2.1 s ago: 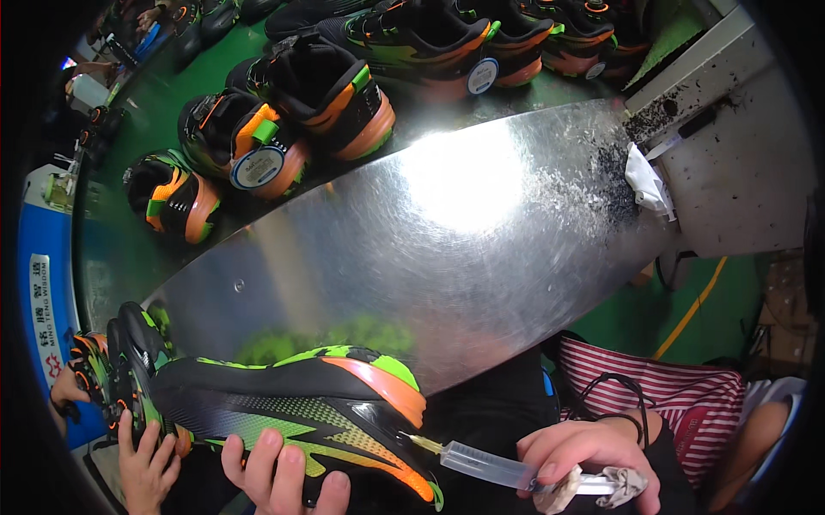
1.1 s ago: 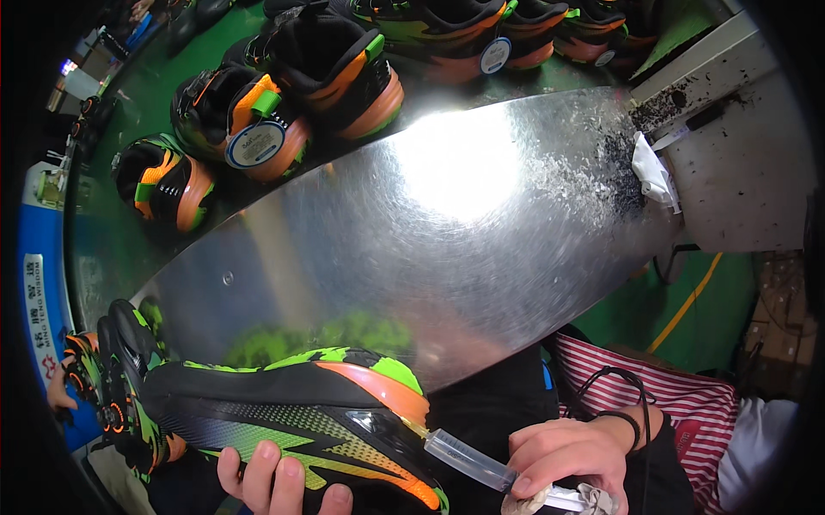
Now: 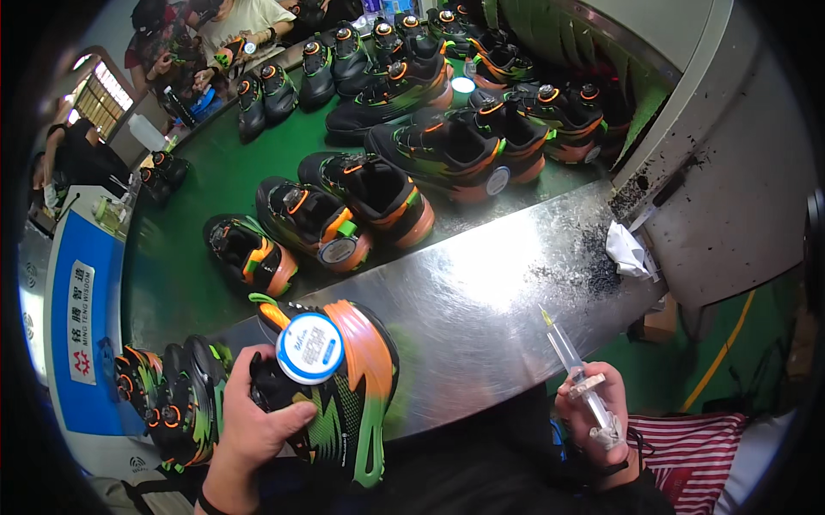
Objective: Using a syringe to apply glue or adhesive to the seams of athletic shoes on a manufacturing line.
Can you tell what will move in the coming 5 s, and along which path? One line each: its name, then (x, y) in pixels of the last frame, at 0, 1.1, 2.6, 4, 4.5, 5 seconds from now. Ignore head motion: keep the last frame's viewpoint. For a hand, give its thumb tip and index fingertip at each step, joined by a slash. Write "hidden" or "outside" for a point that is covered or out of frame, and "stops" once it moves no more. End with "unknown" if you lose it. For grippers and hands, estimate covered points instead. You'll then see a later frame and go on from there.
glue syringe: (577, 373) (566, 359) (559, 363) (538, 382) (478, 385) (467, 381)
black-green sneaker with round tag: (325, 386) (213, 279) (218, 250) stops
black-green sneaker with orange heel: hidden hidden (254, 397) (357, 417) (356, 417) (345, 452)
black-green sneaker with round tag: hidden hidden (205, 401) (292, 378) (290, 376) (265, 411)
left hand: (315, 409)/(279, 356) (198, 293)/(208, 264) (247, 479)/(227, 473) (324, 503)/(265, 445) (323, 500)/(257, 449) (168, 446)/(172, 437)
right hand: (615, 464)/(589, 364) (593, 432)/(578, 343) (578, 443)/(572, 343) (614, 452)/(555, 375) (592, 417)/(489, 379) (584, 406)/(475, 379)

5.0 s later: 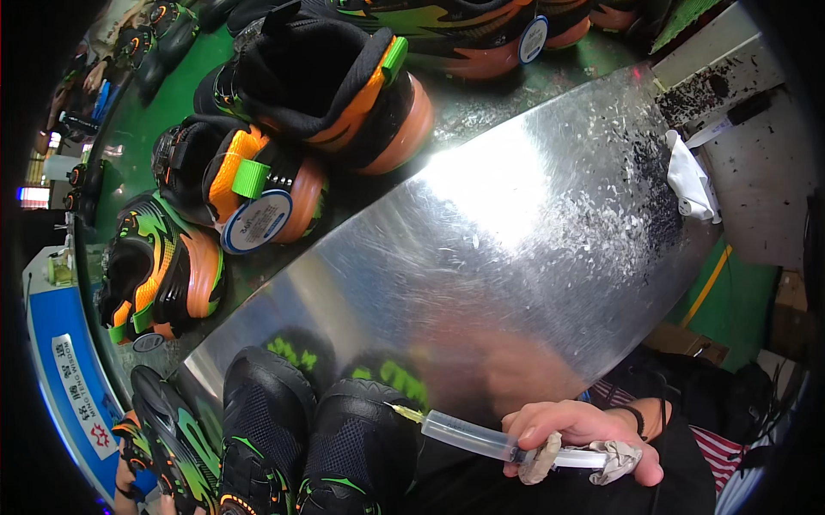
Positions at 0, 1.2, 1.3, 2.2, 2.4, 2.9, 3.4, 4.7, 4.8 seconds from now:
glue syringe: (503, 445) (494, 410) (488, 406) (543, 392) (548, 402) (623, 362) (623, 366) (613, 458) (597, 505)
black-green sneaker with orange heel: (361, 448) (361, 446) (361, 446) (359, 449) (313, 452) (318, 506) (360, 492) (369, 498) (363, 499)
black-green sneaker with round tag: (264, 431) (265, 425) (265, 425) (268, 424) (234, 422) (205, 449) (213, 437) stops
left hand: outside/(199, 509) outside/(234, 501) outside/(236, 501) outside outside outside outside/(301, 503) outside outside
right hand: (664, 472)/(513, 440) outside/(521, 462) outside/(510, 463) (509, 503)/(533, 416) (529, 494)/(548, 425) (589, 436)/(634, 374) (596, 468)/(633, 334) outside/(632, 442) outside/(617, 503)

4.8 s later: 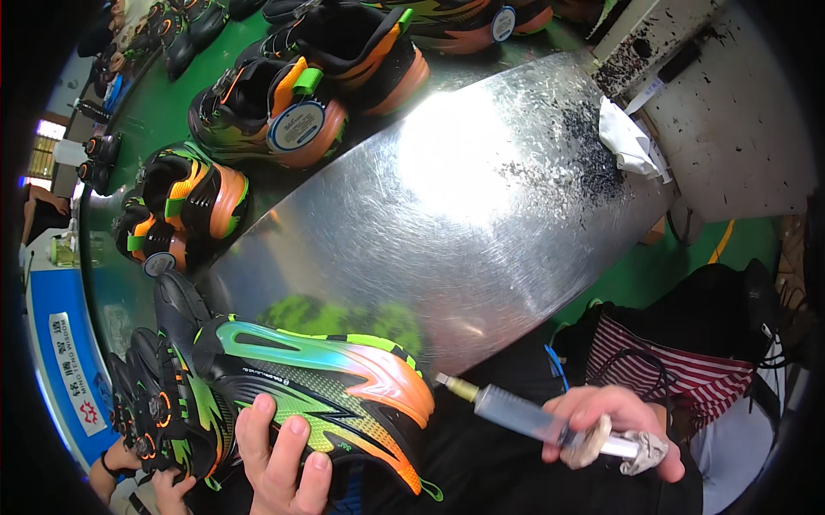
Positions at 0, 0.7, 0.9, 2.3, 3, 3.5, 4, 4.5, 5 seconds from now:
glue syringe: (548, 426) (492, 453) (489, 452) (573, 298) (535, 278) (568, 315) (509, 417) (492, 415) (489, 425)
black-green sneaker with orange heel: (316, 397) (316, 397) (317, 396) (267, 414) (177, 427) (345, 395) (349, 393) stops
left hand: (345, 457)/(323, 454) (325, 452)/(320, 453) (325, 452)/(320, 453) (312, 474)/(205, 419) (139, 464)/(113, 373) (341, 440)/(277, 376) (368, 457)/(291, 396) (376, 469)/(292, 396) (372, 465)/(292, 396)
right hand: (681, 473)/(568, 423) (653, 492)/(504, 455) (658, 484)/(501, 452) (578, 410)/(587, 278) (512, 376)/(543, 267) (570, 425)/(583, 290) (618, 485)/(526, 409) (615, 492)/(503, 415) (597, 514)/(505, 440)

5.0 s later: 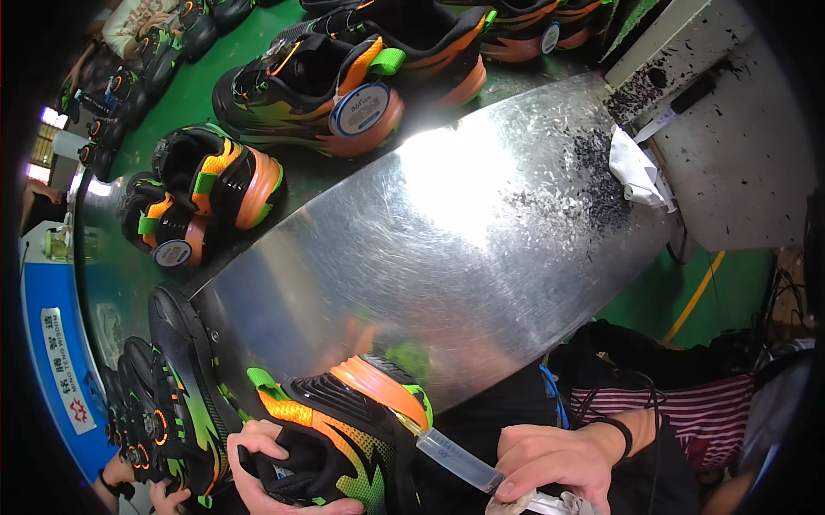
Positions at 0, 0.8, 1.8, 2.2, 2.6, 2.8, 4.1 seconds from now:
glue syringe: (487, 478) (539, 430) (550, 319) (547, 340) (559, 347) (556, 357) (601, 371)
black-green sneaker with orange heel: (338, 438) (358, 424) (126, 250) (130, 245) stops
black-green sneaker with round tag: (188, 384) (188, 384) (188, 384) (202, 390) (224, 395) (236, 394) (301, 433)
left hand: (366, 512)/(280, 442) (378, 479)/(294, 434) (107, 291)/(100, 241) (221, 453)/(183, 410) (202, 460)/(178, 412) (191, 478)/(184, 401) (333, 495)/(300, 482)
right hand: outside/(504, 497) (592, 514)/(551, 466) (550, 442)/(554, 310) (553, 455)/(556, 329) (569, 474)/(570, 336) (560, 470)/(567, 341) (615, 491)/(609, 350)

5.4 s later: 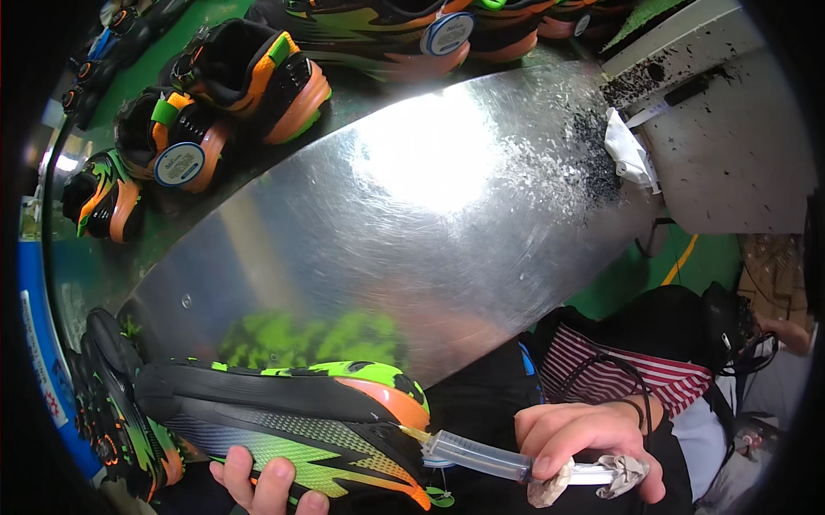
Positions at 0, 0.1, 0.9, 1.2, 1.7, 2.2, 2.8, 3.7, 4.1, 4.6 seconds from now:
glue syringe: (513, 466) (514, 470) (514, 478) (600, 382) (589, 321) (573, 306) (562, 316) (561, 300) (531, 320) (527, 334)
black-green sneaker with round tag: (286, 425) (286, 426) (294, 421) (325, 446) (280, 455) (293, 459) (298, 483) hidden hidden hidden
left hand: (330, 500)/(316, 493) (333, 501)/(316, 492) (326, 484)/(312, 480) (330, 492)/(263, 482) outside/(133, 369) outside/(156, 370) outside/(161, 422) unknown
right hand: (665, 495)/(532, 475) (658, 514)/(538, 489) outside/(534, 494) (633, 479)/(627, 397) (598, 432)/(587, 304) (567, 413)/(583, 284) (540, 414)/(574, 296) (555, 408)/(570, 283) (495, 399)/(529, 273) (497, 399)/(543, 287)

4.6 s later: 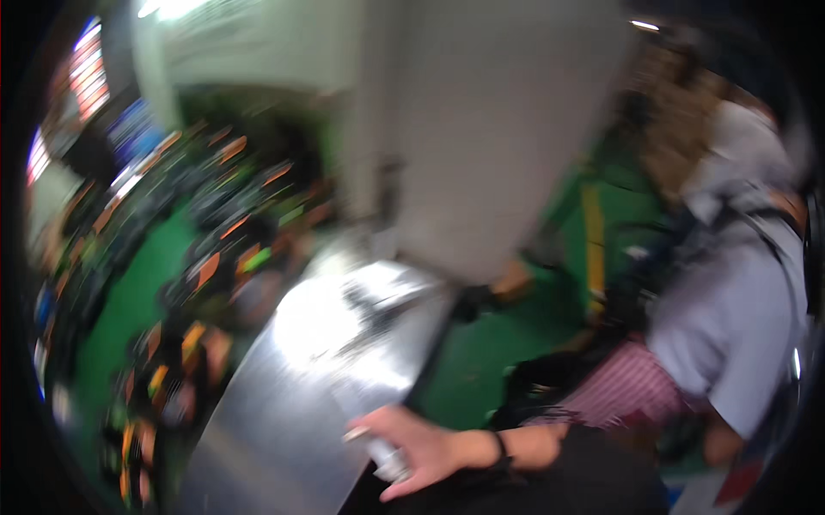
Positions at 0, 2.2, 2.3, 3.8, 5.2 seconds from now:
glue syringe: (378, 448) (389, 411) (388, 408) (408, 406) (413, 404)
right hand: (392, 491)/(365, 420) (430, 480)/(392, 390) (431, 479)/(394, 387) (449, 478)/(409, 392) (453, 472)/(416, 386)

